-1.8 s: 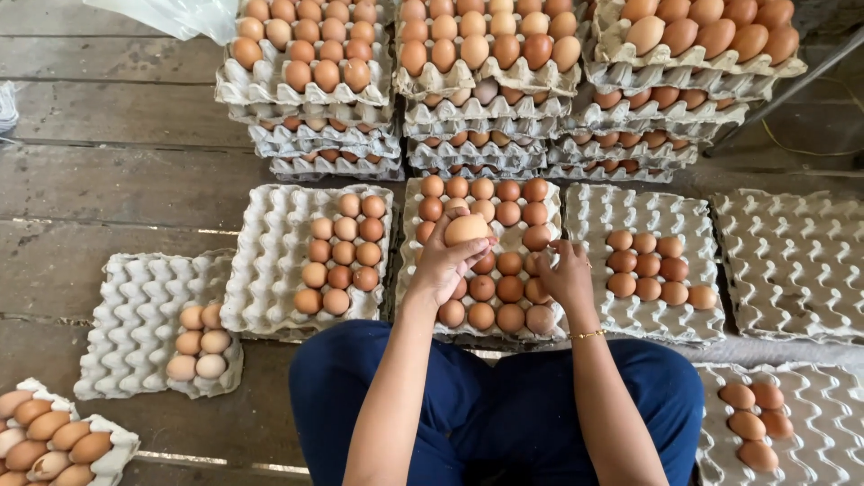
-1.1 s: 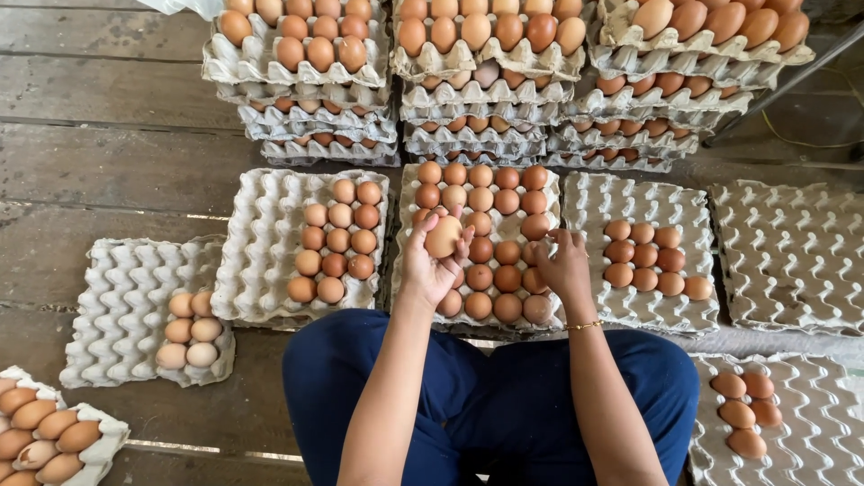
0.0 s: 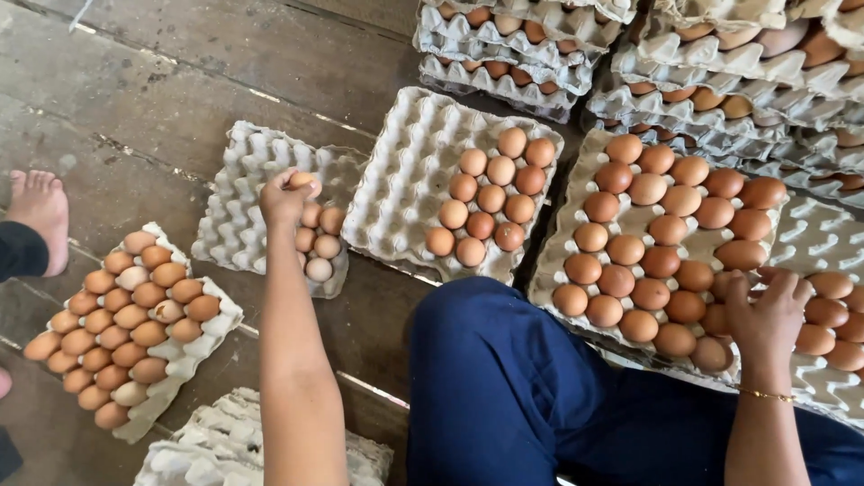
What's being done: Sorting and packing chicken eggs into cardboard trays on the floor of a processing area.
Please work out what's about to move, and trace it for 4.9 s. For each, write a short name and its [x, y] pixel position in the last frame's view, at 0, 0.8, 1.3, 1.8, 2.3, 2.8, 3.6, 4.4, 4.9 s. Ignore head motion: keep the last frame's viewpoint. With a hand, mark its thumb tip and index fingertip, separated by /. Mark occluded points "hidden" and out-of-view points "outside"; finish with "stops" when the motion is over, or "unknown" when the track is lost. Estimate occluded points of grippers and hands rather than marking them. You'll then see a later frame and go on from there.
pale beige egg: [301, 181] [314, 196] stops
light tan egg: [648, 188] [648, 188] [653, 207] [658, 229] [437, 201] [318, 185] hidden [340, 202] [340, 202]
reddish-brown egg: [614, 177] [614, 177] [614, 177] [614, 177] [614, 177] [614, 177] [614, 177] [615, 169] [561, 210]
left hand: [309, 188]/[297, 172] [459, 148]/[451, 122] [623, 183]/[635, 164] [660, 260]/[661, 201] [432, 187]/[441, 167] [323, 195]/[316, 165] [352, 165]/[350, 134] [619, 167]/[597, 146] [565, 175]/[563, 184]
right hand: [737, 275]/[765, 274] [723, 274]/[757, 272] [692, 290]/[723, 265] [691, 289]/[718, 262] [695, 290]/[721, 267] [699, 293]/[726, 273] [693, 297]/[719, 278] [689, 292]/[712, 268] [694, 294]/[719, 269]

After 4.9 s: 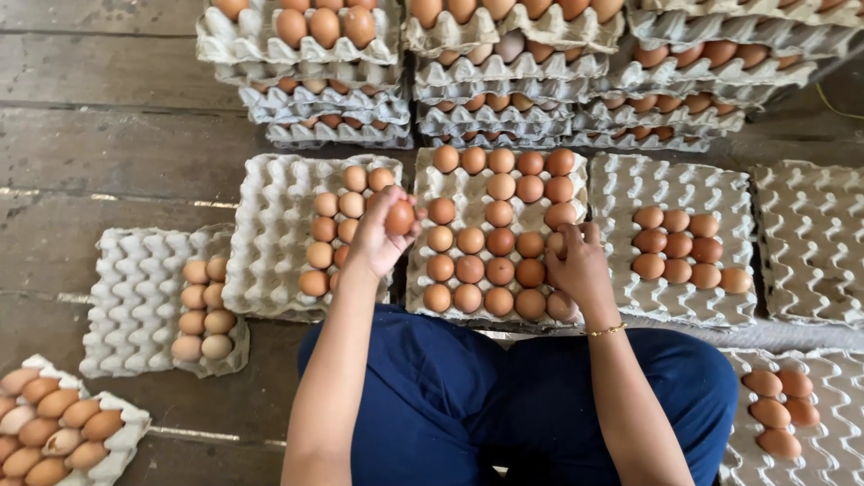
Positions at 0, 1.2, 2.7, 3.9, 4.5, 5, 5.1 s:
reddish-brown egg: [398, 216] [327, 225] stops
brown egg: [323, 228] hidden hidden [293, 277] [381, 284] [373, 280] [373, 280]
left hand: [397, 187]/[401, 194] [337, 232]/[321, 214] [342, 234]/[320, 222] [298, 294]/[296, 264] [379, 283]/[384, 272] [440, 281]/[446, 253] [451, 274]/[449, 247]

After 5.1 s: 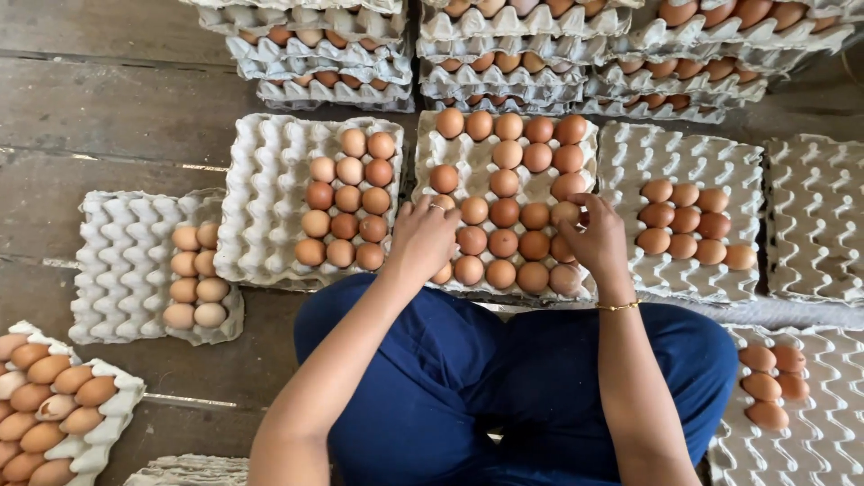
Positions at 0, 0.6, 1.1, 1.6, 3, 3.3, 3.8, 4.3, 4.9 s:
pinkish-brown egg: [471, 240] [474, 239] [476, 237] [305, 153] [302, 179] [307, 166] [308, 169] [296, 168] [296, 168]
orange-brown egg: [444, 178] [444, 178] [444, 178] [444, 178] [444, 178] [444, 178] [444, 178] [444, 178] [438, 157]
speckled brown egg: [502, 243] [502, 243] [502, 243] [506, 234] [516, 232] [509, 239] [509, 241] [513, 229] [505, 241]
left hand: [453, 248]/[452, 220] [486, 253]/[479, 221] [477, 246]/[474, 221] [305, 152]/[291, 142] [308, 194]/[305, 170] [313, 174]/[306, 155] [314, 178]/[307, 162] [429, 209]/[429, 184] [441, 164]/[431, 139]
right hand: [562, 227]/[571, 200] [538, 230]/[542, 212] [497, 255]/[509, 226] [497, 249]/[512, 220] [504, 246]/[516, 220] [506, 250]/[514, 226] [504, 255]/[513, 228] [514, 246]/[523, 212] [505, 256]/[512, 231]

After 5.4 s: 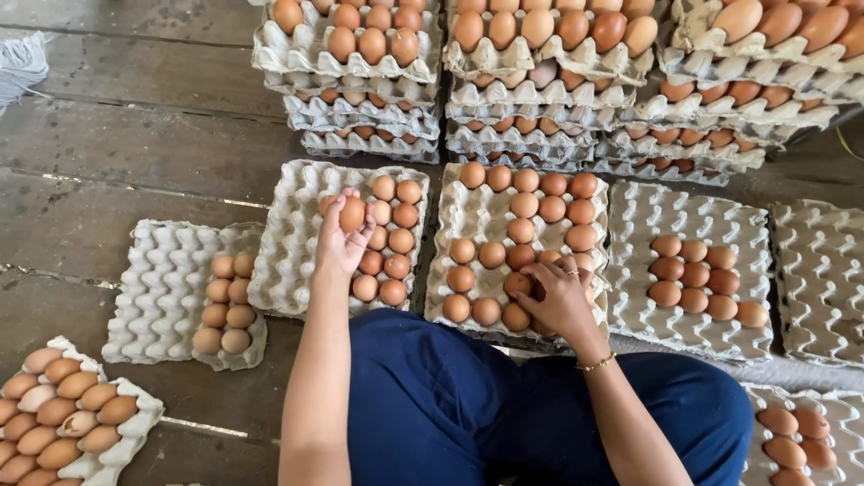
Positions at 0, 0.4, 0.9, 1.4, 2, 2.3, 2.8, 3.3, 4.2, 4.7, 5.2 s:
pinkish-brown egg: [328, 207] [328, 207] [328, 207] [328, 207] [328, 207] [328, 207] [328, 207] [328, 207] [328, 207] [331, 200] [291, 208]
orange-brown egg: [351, 213] [421, 233] [519, 269] [508, 273] [510, 295] [389, 249] [316, 219] [326, 220] stops
left hand: [343, 194]/[343, 193] [409, 198]/[410, 207] [430, 229]/[447, 257] [498, 256]/[498, 246] [503, 271]/[520, 267] [374, 220]/[389, 221] [337, 223]/[311, 207] [340, 234]/[319, 208] [337, 237]/[319, 215] [332, 207]/[317, 187] [275, 200]/[280, 191]
right hand: [517, 298]/[524, 273] [491, 275]/[497, 252] [508, 270]/[526, 247] [500, 297]/[517, 253] [540, 256]/[531, 258] [560, 275]/[556, 274] [557, 279]/[556, 278] [554, 281]/[548, 280] [557, 286]/[552, 285] [591, 278]/[572, 289] [602, 285]/[586, 293]

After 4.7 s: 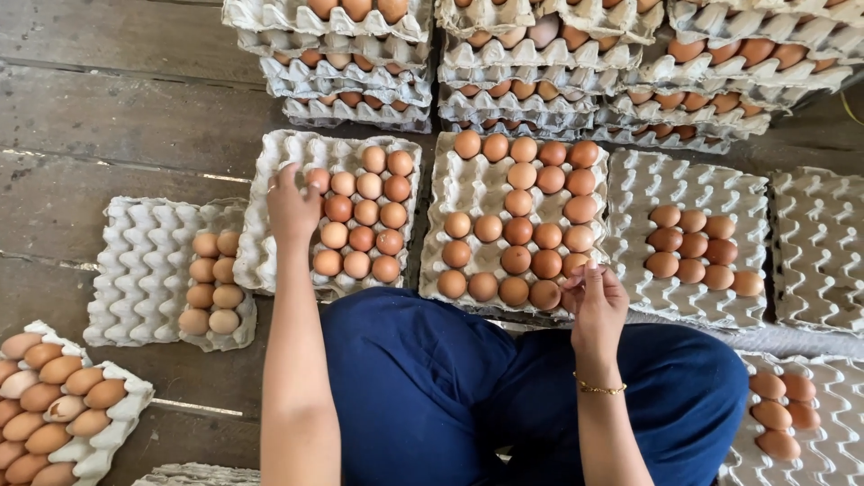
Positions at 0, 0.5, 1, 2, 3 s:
pinkish-brown egg: [316, 181] [273, 191] [311, 228] stops
orange-brown egg: [314, 204] [317, 205] [317, 205] [287, 201] [291, 234]
left hand: [317, 188]/[301, 166] [254, 182]/[260, 172] [316, 233]/[302, 209] [297, 211]/[279, 190] [472, 249]/[495, 213]
right hand: [596, 262]/[576, 274] [607, 269]/[590, 278] [604, 272]/[588, 279] [591, 272]/[578, 275] [575, 288]/[571, 282]

